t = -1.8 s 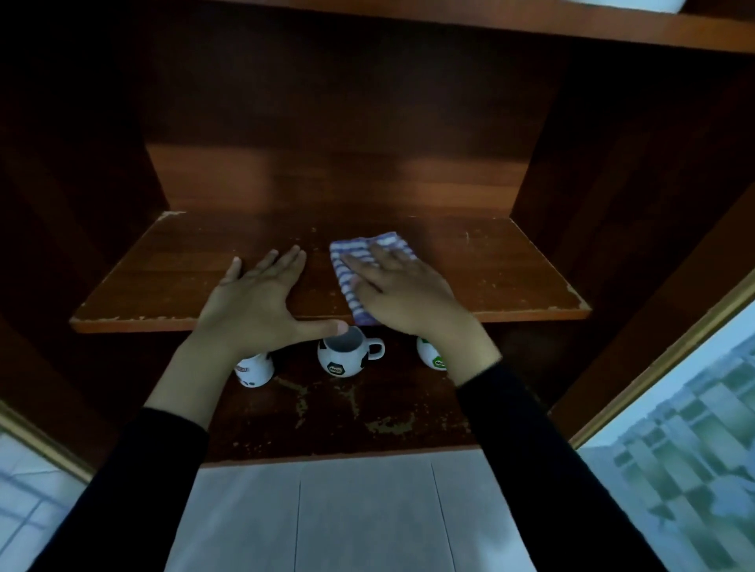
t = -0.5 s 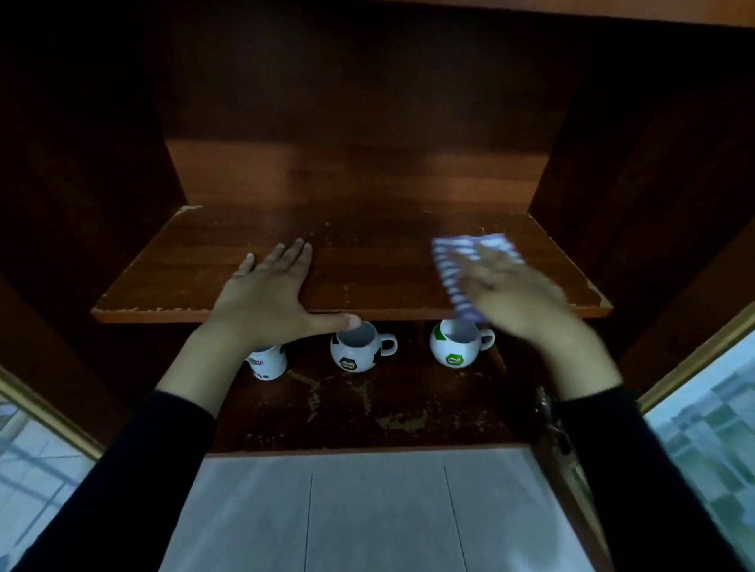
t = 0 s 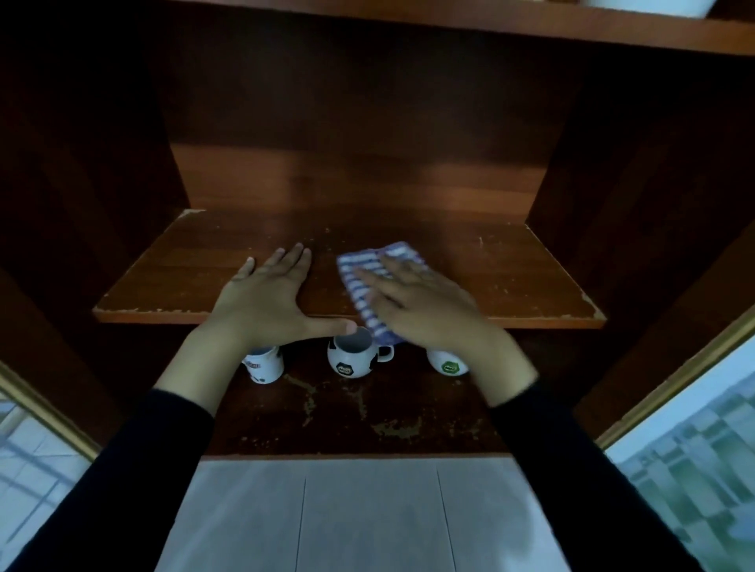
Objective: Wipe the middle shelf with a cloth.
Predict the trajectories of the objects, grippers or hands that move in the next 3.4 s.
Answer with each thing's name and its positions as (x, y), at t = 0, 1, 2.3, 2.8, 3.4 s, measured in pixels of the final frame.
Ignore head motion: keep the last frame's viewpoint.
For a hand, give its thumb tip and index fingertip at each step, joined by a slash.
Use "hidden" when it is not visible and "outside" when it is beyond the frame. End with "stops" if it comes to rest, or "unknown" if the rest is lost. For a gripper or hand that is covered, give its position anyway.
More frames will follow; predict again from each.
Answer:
blue and white striped cloth: (380, 283) (381, 242) (262, 276) (270, 252) (254, 261)
left hand: (351, 326)/(311, 247) (353, 326)/(310, 246) (244, 325)/(202, 249) (230, 325)/(190, 252) (230, 325)/(192, 255)
right hand: (372, 290)/(361, 261) (365, 249)/(360, 225) (263, 292)/(243, 264) (256, 265)/(251, 242) (244, 278)/(233, 255)

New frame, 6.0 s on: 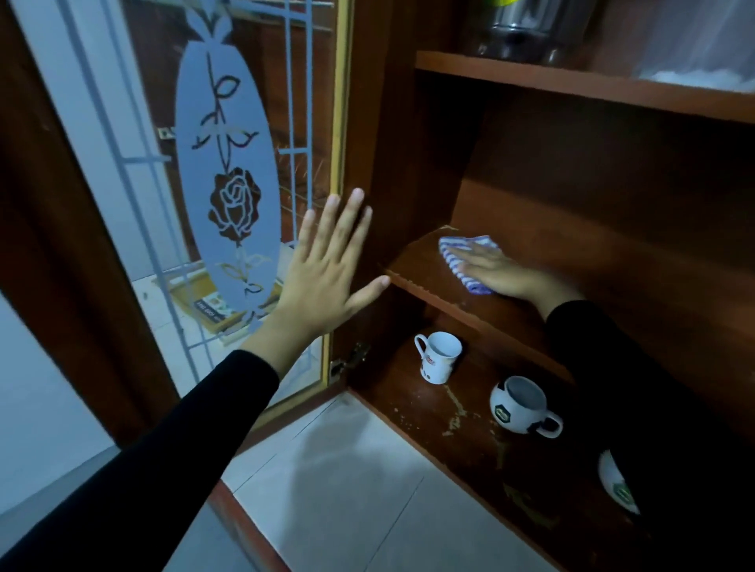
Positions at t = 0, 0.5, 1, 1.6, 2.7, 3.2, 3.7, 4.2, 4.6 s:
blue and white striped cloth: hidden hidden (481, 246) (637, 310) outside (719, 398) (625, 362) (557, 323) outside

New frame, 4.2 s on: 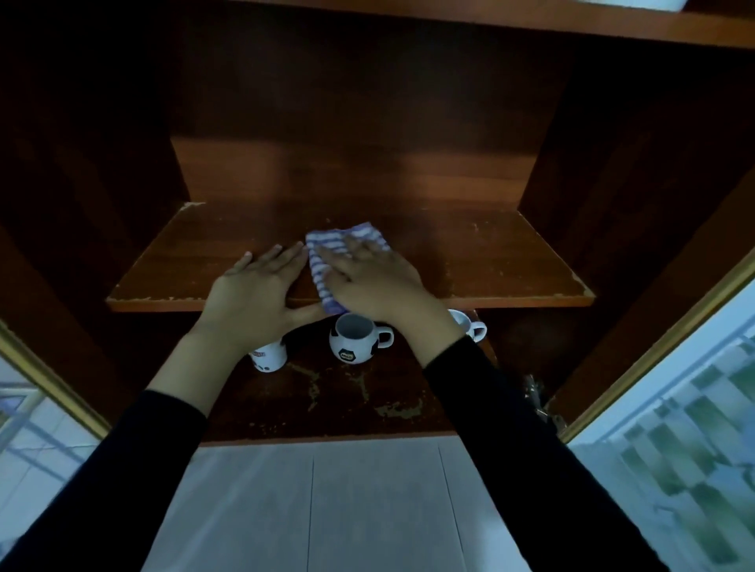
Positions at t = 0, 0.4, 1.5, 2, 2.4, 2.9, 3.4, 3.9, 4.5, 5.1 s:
blue and white striped cloth: (344, 259) (501, 242) (484, 246) (343, 244) (472, 221) (473, 242) (337, 250) (410, 222) (432, 223) (369, 218)
left hand: (334, 308)/(308, 244) (337, 307)/(307, 244) (334, 306)/(304, 240) (335, 306)/(304, 241) (334, 308)/(304, 241) (331, 304)/(304, 240) (332, 307)/(303, 241) (334, 306)/(303, 241) (335, 306)/(303, 240) (247, 310)/(201, 241)
right hand: (331, 267)/(321, 241) (476, 241)/(479, 224) (467, 252)/(463, 232) (332, 252)/(321, 229) (447, 222)/(454, 206) (459, 251)/(452, 231) (325, 260)/(315, 236) (392, 227)/(392, 207) (411, 226)/(414, 209) (347, 225)/(346, 204)

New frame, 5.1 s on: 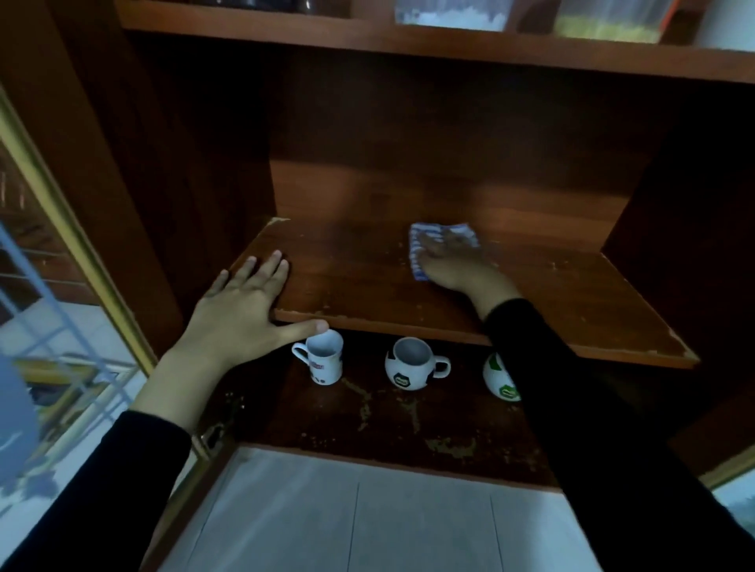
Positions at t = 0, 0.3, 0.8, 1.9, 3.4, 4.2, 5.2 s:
blue and white striped cloth: (441, 246) (351, 286) (326, 267) (469, 253) (432, 258) (439, 275) (523, 322)
left hand: (324, 327)/(287, 255) (310, 326)/(269, 256) (311, 324)/(268, 260) (380, 329)/(346, 262) (384, 335)/(346, 262) (383, 333)/(344, 262) (357, 327)/(343, 286)
right hand: (419, 252)/(420, 231) (350, 298)/(331, 270) (324, 279)/(306, 256) (450, 257)/(450, 253) (409, 265)/(408, 243) (421, 281)/(418, 255) (513, 340)/(506, 310)

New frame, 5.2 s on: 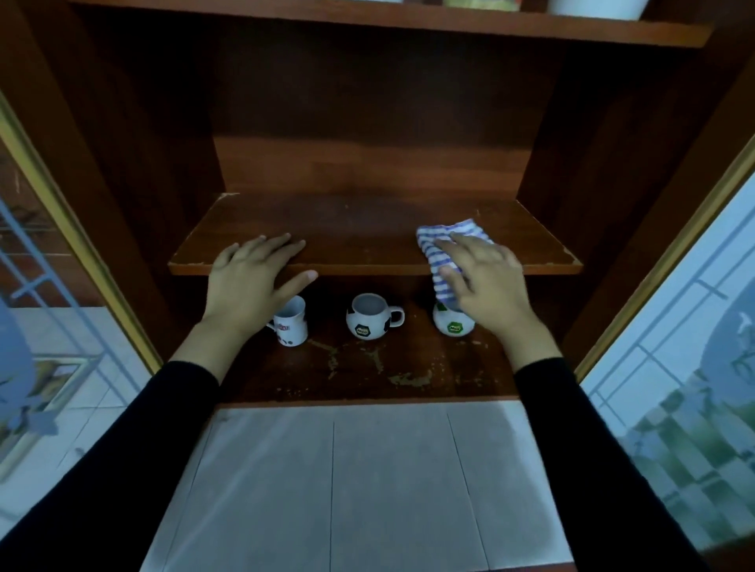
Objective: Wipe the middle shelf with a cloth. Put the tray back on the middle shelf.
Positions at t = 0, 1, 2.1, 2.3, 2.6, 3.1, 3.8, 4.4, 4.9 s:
blue and white striped cloth: (452, 252) (446, 255) (293, 247) (418, 239) (510, 225) (408, 209) (439, 241) (359, 433) outside
left hand: (314, 270)/(298, 241) (330, 269)/(327, 249) (249, 272)/(239, 240) (296, 261)/(290, 240) (338, 242)/(329, 222) (338, 248)/(331, 221) (324, 280)/(313, 245) (276, 445)/(285, 398) outside
right hand: (444, 266)/(439, 246) (437, 273)/(433, 248) (283, 251)/(278, 230) (403, 243)/(401, 225) (489, 228)/(495, 215) (393, 218)/(389, 203) (391, 292)/(417, 229) (390, 433)/(372, 389) outside

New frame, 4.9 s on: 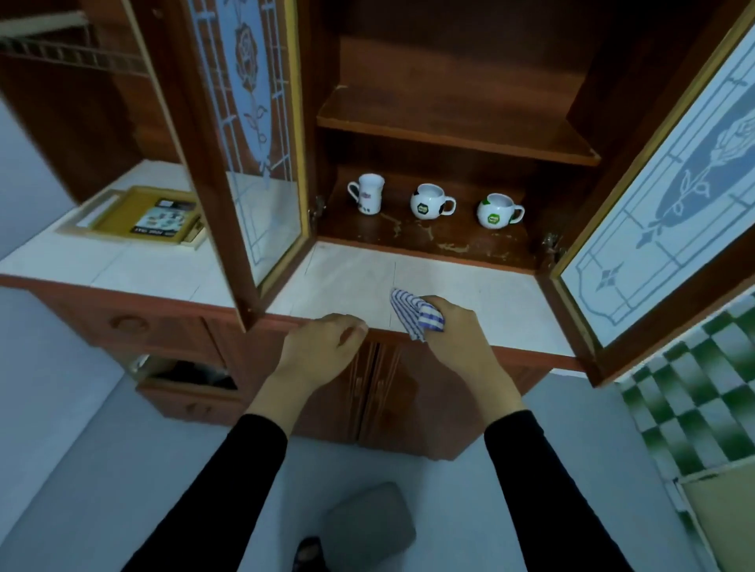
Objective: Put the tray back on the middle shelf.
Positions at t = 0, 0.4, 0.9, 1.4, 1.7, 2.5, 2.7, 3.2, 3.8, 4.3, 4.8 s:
blue and white striped cloth: (416, 315) (312, 404) (99, 378) (88, 281) (140, 232) (214, 224) (218, 227) (234, 217) (212, 209) stops
left hand: (362, 324)/(364, 322) (248, 417)/(251, 413) (48, 388)/(63, 387) (32, 285)/(53, 296) (94, 238)/(114, 243) (164, 220)/(174, 204) (163, 217)/(174, 204) (143, 211)/(163, 201) (117, 216)/(111, 197) (111, 213)/(113, 204) (97, 211)/(110, 204)
right hand: (423, 321)/(417, 304) (331, 401)/(316, 386) (134, 386)/(123, 371) (116, 293)/(119, 282) (172, 240)/(157, 237) (194, 242)/(222, 226) (204, 238)/(222, 223) (225, 225)/(239, 214) (114, 230)/(146, 212) (113, 239)/(144, 223) (144, 247)/(129, 214)

